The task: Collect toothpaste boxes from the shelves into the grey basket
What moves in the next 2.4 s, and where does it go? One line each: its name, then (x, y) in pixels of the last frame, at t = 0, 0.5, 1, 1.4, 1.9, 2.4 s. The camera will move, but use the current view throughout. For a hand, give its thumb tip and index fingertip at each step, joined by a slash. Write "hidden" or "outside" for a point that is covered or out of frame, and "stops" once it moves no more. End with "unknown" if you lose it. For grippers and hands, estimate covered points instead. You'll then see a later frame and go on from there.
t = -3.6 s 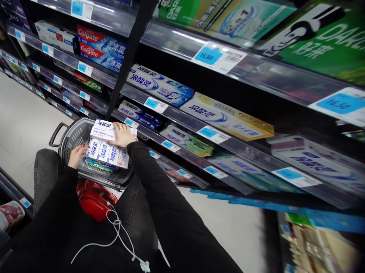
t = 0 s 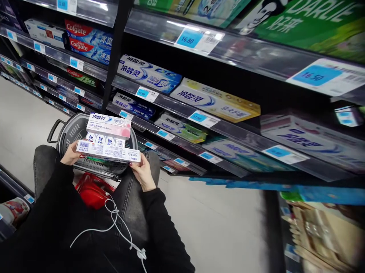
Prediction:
white and pink toothpaste box: (108, 152) (109, 153) (107, 153) (104, 155) (106, 151) (107, 143)
left hand: (85, 156)/(86, 141) (88, 148)/(88, 144) (87, 146)/(89, 145) (84, 143)/(88, 152) (85, 142)/(85, 144) (85, 143)/(85, 138)
right hand: (129, 163)/(133, 152) (130, 159)/(130, 154) (130, 156)/(129, 152) (125, 156)/(126, 159) (127, 156)/(126, 151) (122, 148)/(126, 140)

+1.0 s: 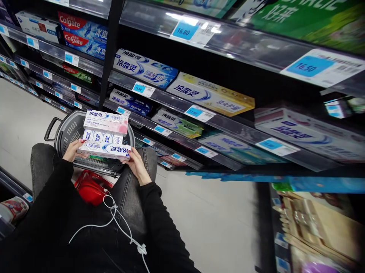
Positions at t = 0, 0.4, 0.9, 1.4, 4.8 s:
white and pink toothpaste box: (104, 149) (102, 152) (104, 148) (104, 140) (104, 133)
left hand: (85, 143)/(87, 142) (81, 141)/(85, 150) (82, 139)/(83, 141) (82, 140)/(82, 136) unknown
right hand: (128, 152)/(126, 148) (123, 152)/(123, 155) (124, 152)/(123, 148) (120, 144)/(123, 137) unknown

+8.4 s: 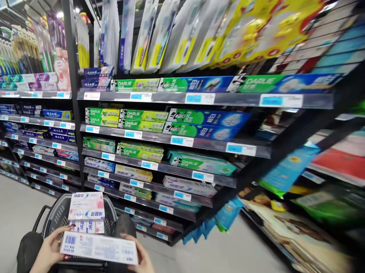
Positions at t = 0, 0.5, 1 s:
white and pink toothpaste box: (99, 248) (112, 233) (65, 229)
left hand: (69, 251)/(69, 230) (77, 239)/(79, 218) unknown
right hand: (126, 267)/(122, 238) (136, 244)/(138, 222) (68, 248)/(70, 218)

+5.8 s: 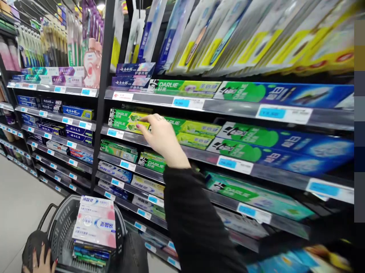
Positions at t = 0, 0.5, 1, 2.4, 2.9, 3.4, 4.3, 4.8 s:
green and yellow Darlie toothpaste box: (127, 117) (126, 116) (122, 123) (101, 255) (102, 253) (101, 251) (95, 272) (108, 212)
right hand: (139, 127)/(137, 126) (135, 124)/(139, 114) (134, 137)/(134, 126) (100, 259)/(93, 231) (103, 260)/(97, 233) (120, 264)/(123, 237) outside (103, 224)/(111, 222)

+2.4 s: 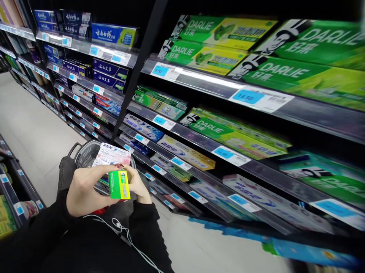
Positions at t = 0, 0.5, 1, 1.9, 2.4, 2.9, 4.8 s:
green and yellow Darlie toothpaste box: (119, 184) (120, 183) (119, 182) (110, 190) (127, 158) (128, 158) (136, 156)
green and yellow Darlie toothpaste box: (222, 31) (222, 31) (222, 31) (222, 31) (222, 31) (222, 31) (124, 145)
left hand: (121, 189)/(120, 171) (121, 188)/(120, 170) (92, 182)/(90, 161) (100, 167)/(101, 165) (76, 179)/(69, 171) (77, 177)/(70, 169) (90, 167)/(85, 149)
right hand: (117, 185)/(113, 167) (119, 186)/(116, 169) (135, 194)/(143, 178) (113, 201)/(115, 198) (120, 165)/(129, 165) (120, 166)/(131, 165) (135, 150)/(140, 139)

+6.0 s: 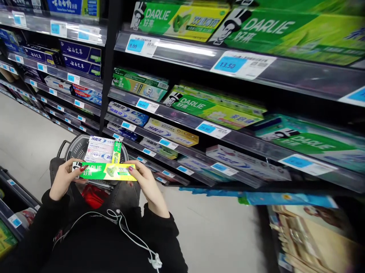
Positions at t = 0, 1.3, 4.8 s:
green and yellow Darlie toothpaste box: (104, 171) (96, 158) (110, 151)
green and yellow Darlie toothpaste box: (178, 20) (178, 20) outside
left hand: (86, 167)/(84, 162) (104, 154)/(96, 150) (171, 17)/outside
right hand: (127, 166)/(123, 165) (106, 172)/(109, 166) (132, 174)/(131, 170)

